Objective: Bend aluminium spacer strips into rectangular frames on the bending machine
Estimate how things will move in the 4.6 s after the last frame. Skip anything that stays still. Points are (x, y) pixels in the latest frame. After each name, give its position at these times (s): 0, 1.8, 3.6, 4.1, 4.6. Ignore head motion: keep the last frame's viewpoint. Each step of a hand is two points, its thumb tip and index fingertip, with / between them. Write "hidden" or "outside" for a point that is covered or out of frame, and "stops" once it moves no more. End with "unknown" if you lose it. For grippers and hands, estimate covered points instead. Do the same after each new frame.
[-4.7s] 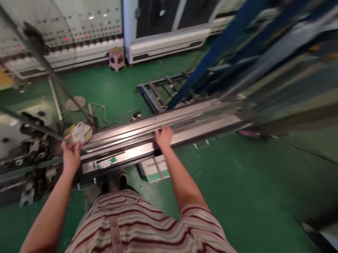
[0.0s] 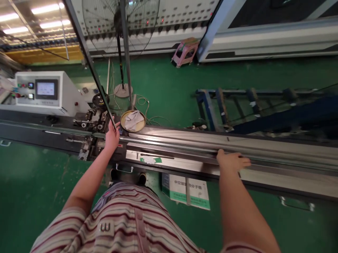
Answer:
bent aluminium spacer frame: (158, 145) (173, 130) (88, 136) (198, 153) (172, 147)
left hand: (119, 130)/(112, 118) (64, 153)/(56, 149) (63, 129)/(47, 125) (129, 130)/(111, 119) (124, 128)/(112, 115)
right hand: (222, 150)/(242, 154) (158, 133)/(154, 136) (104, 121)/(109, 118) unknown

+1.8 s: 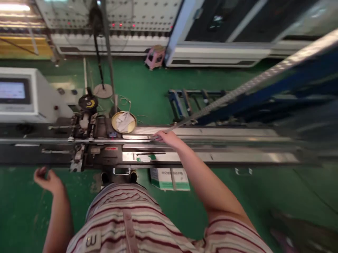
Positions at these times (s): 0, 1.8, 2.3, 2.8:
bent aluminium spacer frame: (172, 129) (90, 147) (201, 149) (171, 145)
left hand: (53, 170)/(41, 168) (54, 142)/(28, 140) (136, 134)/(114, 124) (128, 133)/(115, 120)
right hand: (158, 134)/(153, 136) (111, 128)/(113, 124) unknown

